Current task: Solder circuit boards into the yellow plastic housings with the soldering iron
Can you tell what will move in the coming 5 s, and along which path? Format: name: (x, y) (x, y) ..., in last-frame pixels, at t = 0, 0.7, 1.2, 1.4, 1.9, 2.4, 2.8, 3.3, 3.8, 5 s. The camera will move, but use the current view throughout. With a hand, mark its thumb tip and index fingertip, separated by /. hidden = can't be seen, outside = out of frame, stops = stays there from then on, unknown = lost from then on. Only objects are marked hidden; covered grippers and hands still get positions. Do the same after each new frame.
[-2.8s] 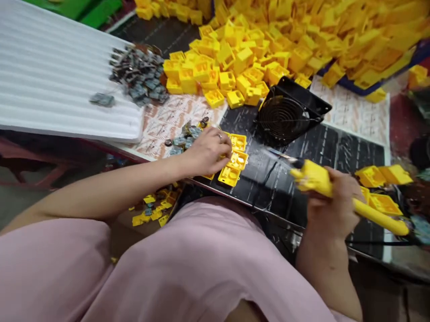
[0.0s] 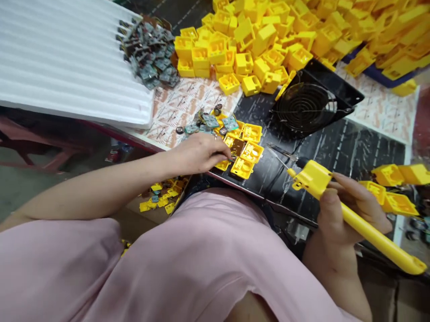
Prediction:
left hand: (224, 155)/(227, 160) (233, 155)/(227, 161) (237, 154)/(230, 160) (237, 155)/(231, 159) (238, 155)/(231, 158) (238, 156)/(230, 159) (236, 162)/(235, 164) (234, 159)/(228, 166) (237, 160)/(227, 166) (231, 169)/(252, 144)
right hand: (315, 187)/(336, 175) (309, 201)/(326, 189) (277, 199)/(286, 203) (274, 199)/(283, 207) (288, 200)/(299, 206) (290, 200)/(313, 185) (288, 201)/(305, 188) (281, 208)/(293, 215) (283, 212)/(292, 217) (306, 195)/(328, 193)

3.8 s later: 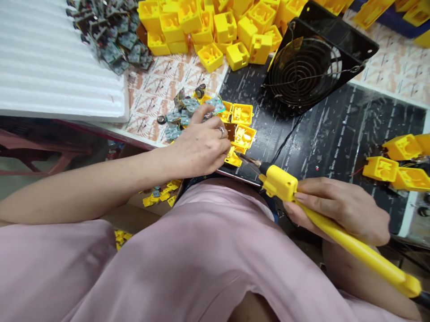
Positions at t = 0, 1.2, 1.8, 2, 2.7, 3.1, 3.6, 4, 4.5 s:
bunch of yellow housings with circuit boards: (225, 128) (225, 133) (150, 192) stops
left hand: (226, 148)/(216, 156) (222, 158)/(243, 128) (105, 158)/(105, 169) (148, 56)/(155, 67) (224, 121)/(227, 92) (203, 157)/(208, 121) (198, 151)/(204, 132) (196, 153)/(202, 129) (195, 152)/(216, 139)
right hand: (277, 200)/(287, 204) (304, 179)/(329, 175) (309, 168)/(326, 156) (341, 181)/(366, 156) (344, 175)/(408, 144) (256, 161)/(264, 150) (236, 164)/(239, 146) (233, 164)/(240, 147) (245, 162)/(238, 152)

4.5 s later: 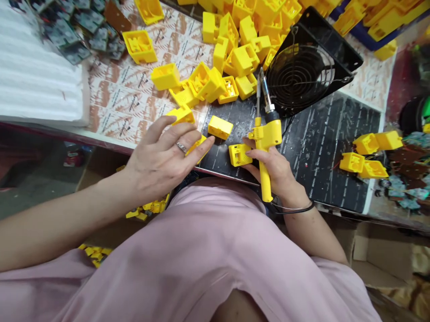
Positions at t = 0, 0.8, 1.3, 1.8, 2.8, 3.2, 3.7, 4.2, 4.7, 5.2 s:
yellow plastic housing: (239, 155) (248, 162) (249, 161) (249, 161) (249, 161) (247, 159) (234, 165) stops
yellow plastic housing: (197, 148) (206, 152) hidden hidden (207, 160) (217, 151) stops
yellow plastic housing: (220, 127) (215, 134) (216, 154) (220, 157) (364, 148) (375, 139) stops
yellow plastic housing: hidden hidden hidden hidden (227, 89) (227, 89) (227, 89) (227, 92) (240, 130) (252, 135)
yellow plastic housing: hidden hidden hidden hidden hidden hidden hidden (214, 80) (221, 106) (227, 126)
left hand: (196, 156)/(217, 142) (215, 123)/(215, 132) (207, 162)/(213, 159) unknown
right hand: (245, 164)/(241, 155) (253, 176)/(253, 170) (228, 176)/(246, 151) (220, 178)/(240, 147) (332, 156)/(379, 143) (241, 170)/(248, 157) (240, 122)/(242, 107) (236, 107)/(234, 95) (236, 138)/(233, 121) (244, 158)/(286, 132)

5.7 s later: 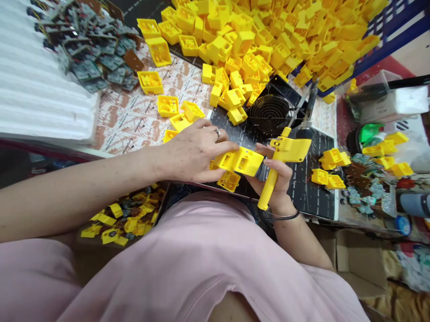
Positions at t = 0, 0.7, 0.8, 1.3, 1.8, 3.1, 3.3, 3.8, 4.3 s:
yellow plastic housing: (248, 162) (255, 156) (256, 155) (240, 162) (237, 164) (241, 161) stops
yellow plastic housing: (225, 161) (224, 133) (226, 133) (215, 150) (221, 159) (224, 155) stops
yellow plastic housing: (171, 137) (171, 137) (171, 137) (171, 137) (171, 137) (182, 143) (183, 148) (186, 152) (186, 156)
left hand: (225, 167)/(234, 150) (215, 138)/(225, 134) (215, 136)/(224, 134) (209, 139)/(212, 140) (220, 146)/(228, 154) (170, 136)/(192, 135) (173, 140)/(195, 134) (184, 150)/(203, 142) (183, 164)/(183, 142)
right hand: (245, 174)/(262, 165) (263, 164)/(259, 155) (264, 163)/(256, 154) (250, 169)/(250, 162) (240, 169)/(237, 157) (245, 174)/(251, 166) stops

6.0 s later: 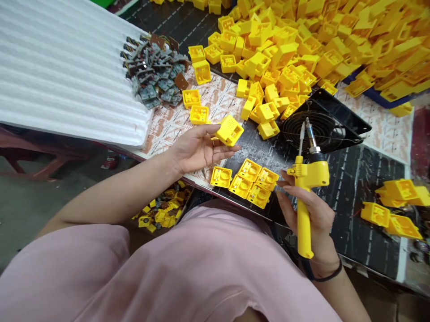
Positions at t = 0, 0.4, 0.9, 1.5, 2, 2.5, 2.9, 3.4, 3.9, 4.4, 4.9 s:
yellow plastic housing: (229, 131) (230, 153) (234, 161) stops
yellow plastic housing: (211, 135) (211, 135) (212, 138) (212, 144) (206, 153) (196, 163) (203, 171) stops
yellow plastic housing: (199, 115) (199, 115) (199, 115) (199, 115) (199, 115) (199, 115) (201, 112) (204, 135) (199, 140) (203, 132) (243, 168)
left hand: (221, 127)/(235, 131) (233, 167)/(230, 150) (216, 151)/(220, 121) (206, 152)/(217, 132) (189, 167)/(214, 166) (191, 171)/(209, 157) (208, 125)/(210, 109) (204, 134)/(222, 123) (197, 141)/(221, 122) (204, 132)/(221, 124) (240, 152)/(256, 159)
right hand: (276, 194)/(281, 191) (277, 196)/(282, 190) (276, 192)/(279, 189) (274, 191)/(278, 187) (273, 193)/(278, 188) (273, 191)/(277, 189) (274, 191)/(278, 188) (274, 190)/(277, 187) (273, 189)/(276, 186) (273, 189)/(275, 187) (240, 187)/(264, 174)

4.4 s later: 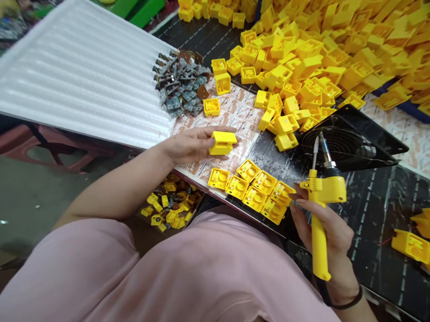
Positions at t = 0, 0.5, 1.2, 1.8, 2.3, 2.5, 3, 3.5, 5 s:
yellow plastic housing: (222, 143) (260, 182) (272, 191) (229, 154) (231, 156) (234, 164) stops
yellow plastic housing: (212, 107) (212, 107) (212, 107) (212, 107) (212, 107) (212, 107) (247, 129) (256, 138) (267, 139)
left hand: (224, 143)/(239, 134) (257, 164)/(273, 172) (266, 173)/(285, 184) (227, 152)/(232, 143) (223, 147)/(214, 153) (225, 141)/(217, 143) (243, 118)/(252, 126) (255, 126)/(264, 140) (253, 145)/(271, 131)
right hand: (289, 204)/(293, 203) (256, 200)/(284, 191) (268, 207)/(294, 213) (287, 205)/(310, 205) (289, 206)/(302, 203) (291, 205)/(302, 202) (302, 200)/(309, 190) unknown

